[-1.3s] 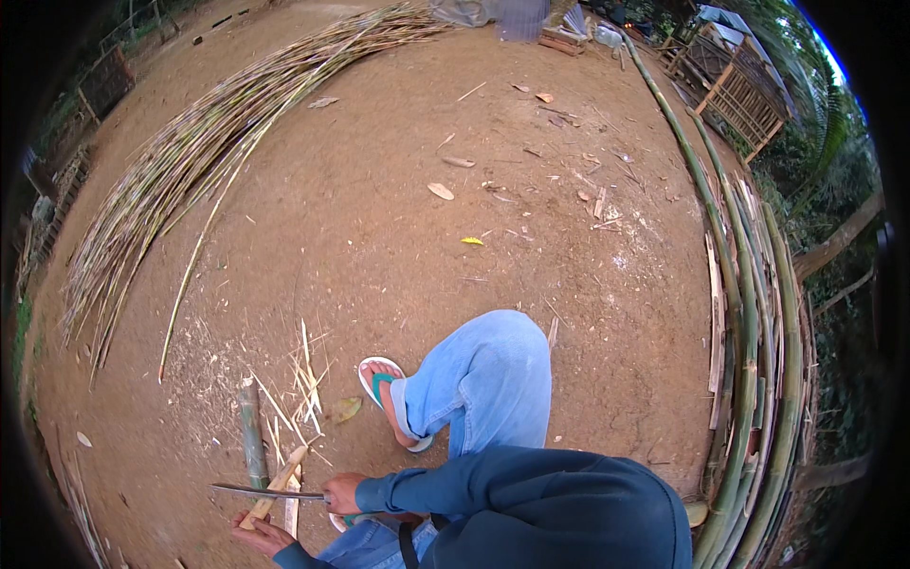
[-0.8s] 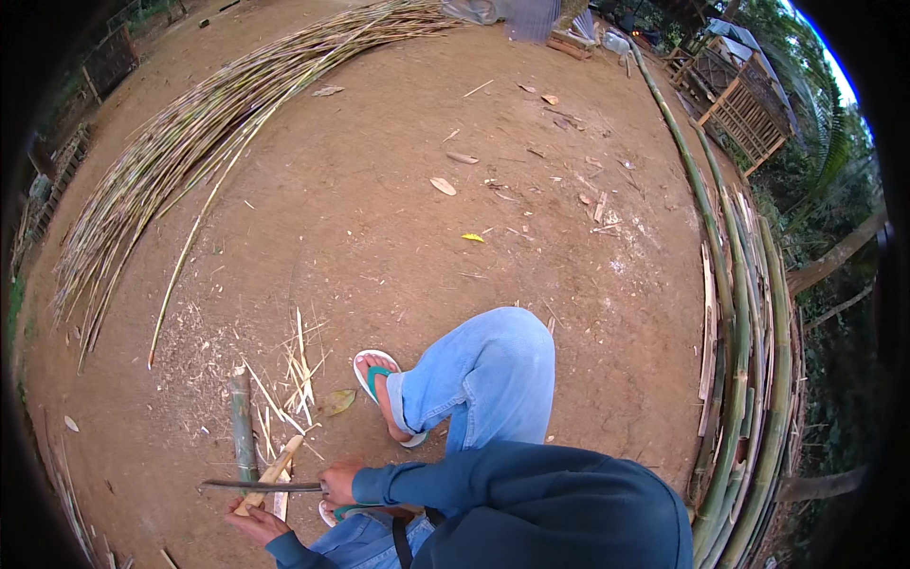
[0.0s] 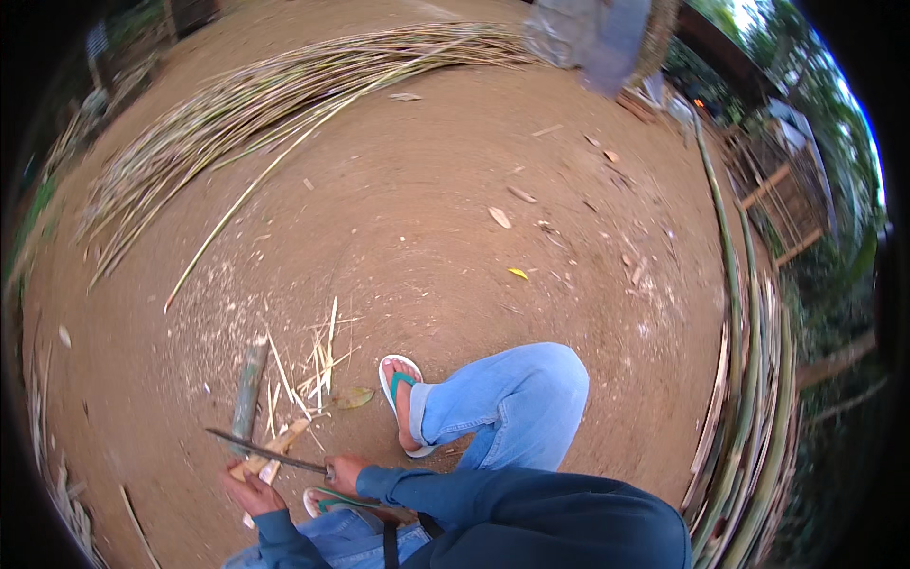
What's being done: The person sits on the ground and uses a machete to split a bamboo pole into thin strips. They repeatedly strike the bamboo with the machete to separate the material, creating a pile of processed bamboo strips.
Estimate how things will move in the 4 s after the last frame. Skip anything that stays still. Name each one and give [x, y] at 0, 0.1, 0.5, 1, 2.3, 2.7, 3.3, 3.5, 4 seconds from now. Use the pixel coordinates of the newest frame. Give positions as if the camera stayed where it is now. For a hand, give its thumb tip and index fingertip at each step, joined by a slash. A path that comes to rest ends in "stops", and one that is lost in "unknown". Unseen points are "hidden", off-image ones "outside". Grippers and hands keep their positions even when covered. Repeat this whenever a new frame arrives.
machete with orange handle: [282, 458] [330, 449] [350, 447] [311, 464] [332, 449] [351, 434] [247, 265] [317, 381] [297, 336]
short split bamboo slat: [270, 451] [274, 451] [278, 458] [271, 466] [266, 461] [277, 448] [170, 222] [158, 351] [67, 396]
left hand: [243, 473]/[232, 463] [248, 476]/[236, 466] [243, 477]/[233, 465] [252, 471]/[220, 467] [226, 471]/[220, 461] [219, 468]/[214, 456] [68, 345]/[51, 358] [132, 417]/[108, 425] [332, 457]/[331, 465]
right hand: [332, 479]/[337, 473] [348, 467]/[354, 463] [366, 469]/[376, 466] [344, 486]/[355, 477] [353, 463]/[361, 462] [360, 455]/[369, 456] [253, 324]/[263, 329] [342, 425]/[355, 428] [329, 392]/[339, 393]

